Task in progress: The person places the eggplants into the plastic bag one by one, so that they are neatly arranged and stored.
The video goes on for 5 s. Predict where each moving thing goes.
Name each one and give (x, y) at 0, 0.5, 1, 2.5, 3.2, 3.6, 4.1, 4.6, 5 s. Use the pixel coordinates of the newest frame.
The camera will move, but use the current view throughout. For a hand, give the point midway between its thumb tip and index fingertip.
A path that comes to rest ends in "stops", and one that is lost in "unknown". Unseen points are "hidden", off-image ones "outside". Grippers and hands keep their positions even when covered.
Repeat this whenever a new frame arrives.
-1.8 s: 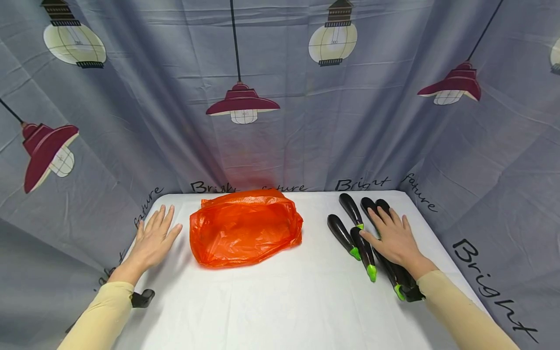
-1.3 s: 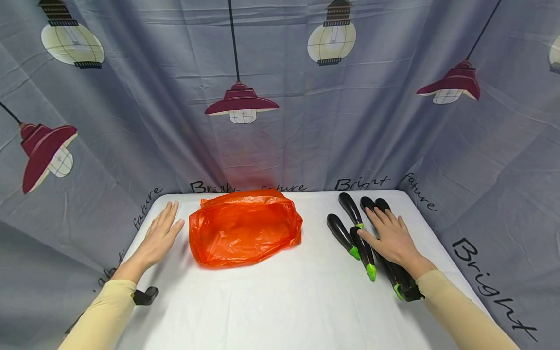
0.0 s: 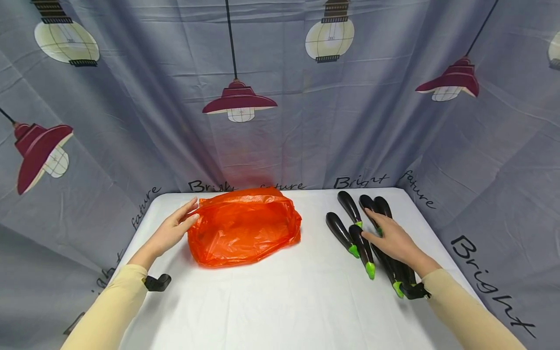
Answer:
dark purple eggplant with green stem: (406, 270) (406, 270) (406, 270) (406, 270) (406, 270) (402, 263) (402, 263) (404, 260) (404, 246)
left hand: (202, 208) (207, 211) (210, 213) (213, 218) stops
right hand: (371, 221) (385, 221) (400, 230) (413, 255) (412, 257) (411, 257) (409, 258) (413, 254) (416, 242)

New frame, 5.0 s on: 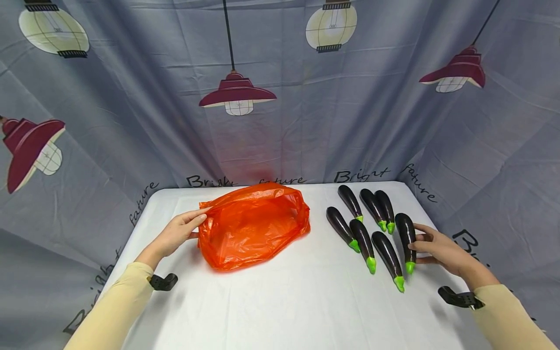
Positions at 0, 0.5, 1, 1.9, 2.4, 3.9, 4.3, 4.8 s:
dark purple eggplant with green stem: (408, 241) (384, 233) (369, 235) (316, 229) (279, 228) (230, 230) (229, 233) (227, 238)
right hand: (418, 237) (395, 228) (380, 227) (323, 224) (286, 224) (237, 228) stops

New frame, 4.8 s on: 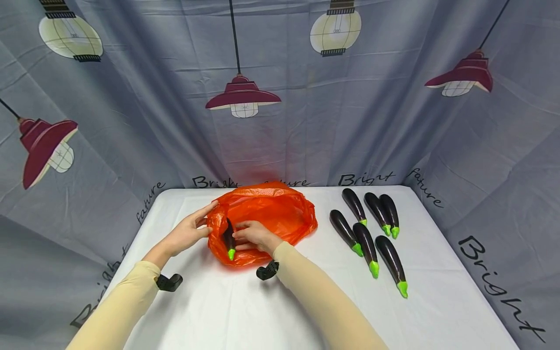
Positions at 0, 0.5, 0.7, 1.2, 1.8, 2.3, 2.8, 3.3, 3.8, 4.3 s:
right hand: (238, 231) (249, 224) (252, 223) (271, 226) (316, 211) (350, 202) (381, 199) (391, 221) (401, 240) (399, 250)

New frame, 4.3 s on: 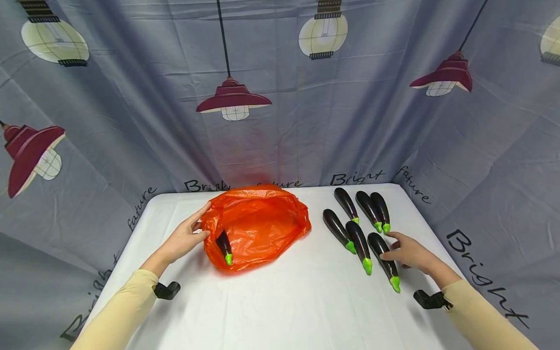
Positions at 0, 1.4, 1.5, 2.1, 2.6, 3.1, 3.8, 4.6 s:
dark purple eggplant with green stem: (385, 262) (385, 261) (385, 261) (385, 261) (385, 261) (387, 249) (373, 230) (347, 224)
right hand: (391, 246) (390, 251) (390, 251) (389, 251) (390, 251) (395, 241) (385, 223) (359, 217)

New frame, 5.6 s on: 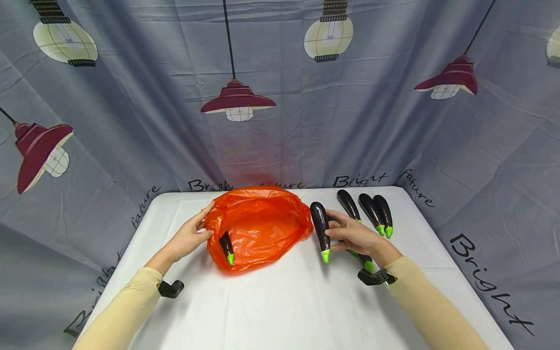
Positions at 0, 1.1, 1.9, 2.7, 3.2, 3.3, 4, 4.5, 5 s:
dark purple eggplant with green stem: (322, 230) (279, 236) (252, 232) (238, 232) (236, 233) (236, 234) (233, 238) stops
right hand: (330, 222) (285, 227) (258, 222) (243, 223) (240, 225) (240, 225) (237, 230) (239, 230) (246, 229)

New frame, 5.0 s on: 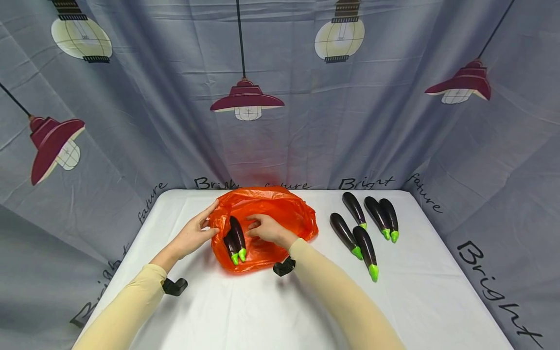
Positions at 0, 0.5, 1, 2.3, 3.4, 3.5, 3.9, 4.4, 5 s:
right hand: (250, 228) (256, 228) (264, 227) (306, 222) (358, 222) (360, 223) (366, 228) (370, 234) (375, 238)

